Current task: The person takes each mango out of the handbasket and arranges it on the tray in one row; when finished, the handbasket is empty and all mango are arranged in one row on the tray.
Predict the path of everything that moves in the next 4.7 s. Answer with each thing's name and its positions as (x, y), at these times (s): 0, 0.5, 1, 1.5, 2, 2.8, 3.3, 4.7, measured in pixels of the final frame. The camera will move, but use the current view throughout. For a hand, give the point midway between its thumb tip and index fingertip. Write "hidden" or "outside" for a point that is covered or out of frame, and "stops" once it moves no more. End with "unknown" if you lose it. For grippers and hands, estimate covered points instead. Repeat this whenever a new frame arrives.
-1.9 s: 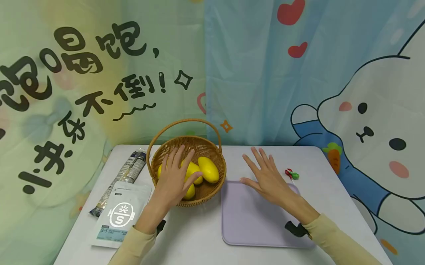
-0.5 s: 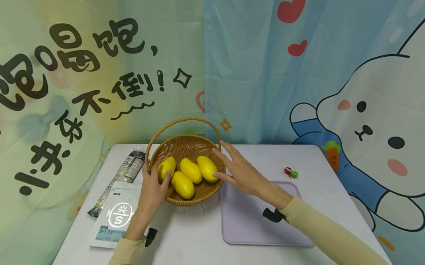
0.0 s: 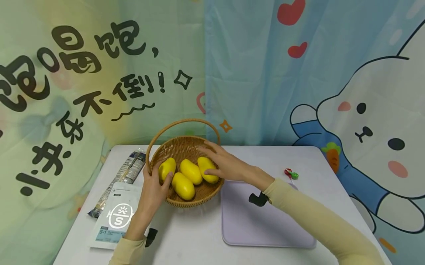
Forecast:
yellow mango: (208, 170) (208, 170) (208, 172) (205, 171) (204, 168) (222, 159) (243, 175) (230, 196)
right hand: (206, 160) (204, 163) (204, 169) (206, 172) (205, 170) (223, 163) (242, 179) (230, 201)

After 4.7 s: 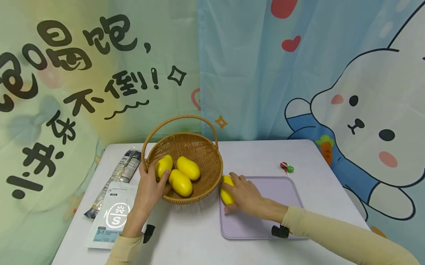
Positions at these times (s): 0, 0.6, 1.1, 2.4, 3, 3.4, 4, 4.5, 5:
yellow mango: (188, 168) (188, 168) (188, 168) (188, 168) (188, 169) (186, 170) (187, 167) (187, 159) (197, 154)
right hand: (228, 195) (234, 178) (231, 150) (188, 163) (191, 169) (191, 170) (191, 167) (190, 159) (201, 155)

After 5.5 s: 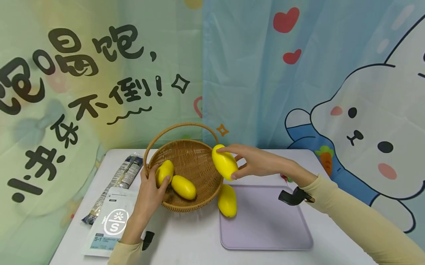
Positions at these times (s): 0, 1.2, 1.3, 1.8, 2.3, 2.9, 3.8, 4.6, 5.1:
yellow mango: (224, 163) (251, 197) (250, 198) (250, 201) stops
right hand: (229, 164) (253, 193) (252, 194) (251, 197) (250, 194) (234, 163) (191, 156) (184, 185) (181, 187)

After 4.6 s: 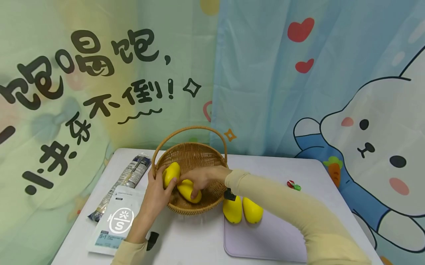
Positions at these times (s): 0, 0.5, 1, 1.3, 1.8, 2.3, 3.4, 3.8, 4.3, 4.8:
yellow mango: (189, 191) (187, 194) (190, 192) (196, 187) (207, 176) (222, 173) (276, 188) (274, 205) (274, 208) (272, 208)
right hand: (190, 188) (187, 190) (190, 190) (196, 186) (206, 176) (222, 173) (275, 186) (273, 200) (272, 202) (272, 198)

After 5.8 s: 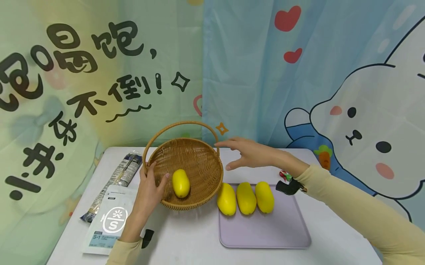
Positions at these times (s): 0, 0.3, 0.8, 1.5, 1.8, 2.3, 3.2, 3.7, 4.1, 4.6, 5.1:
yellow mango: (181, 183) (181, 183) (181, 183) (177, 183) (177, 182) (182, 172) (211, 161) (258, 162) (287, 168) (285, 192) (283, 194)
right hand: (225, 156) (201, 156) (184, 168) (180, 182) (180, 182) (185, 172) (212, 162) (259, 163) (286, 169) (284, 190) (281, 194)

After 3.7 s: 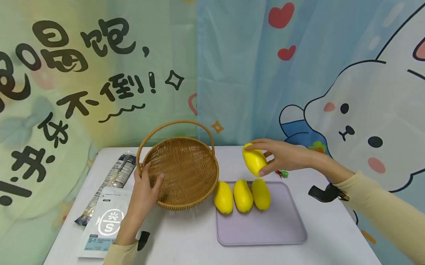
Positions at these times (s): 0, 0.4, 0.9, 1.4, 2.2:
yellow mango: (255, 160) (282, 165) (280, 189) stops
right hand: (255, 160) (281, 166) (280, 186) (277, 190) (277, 190)

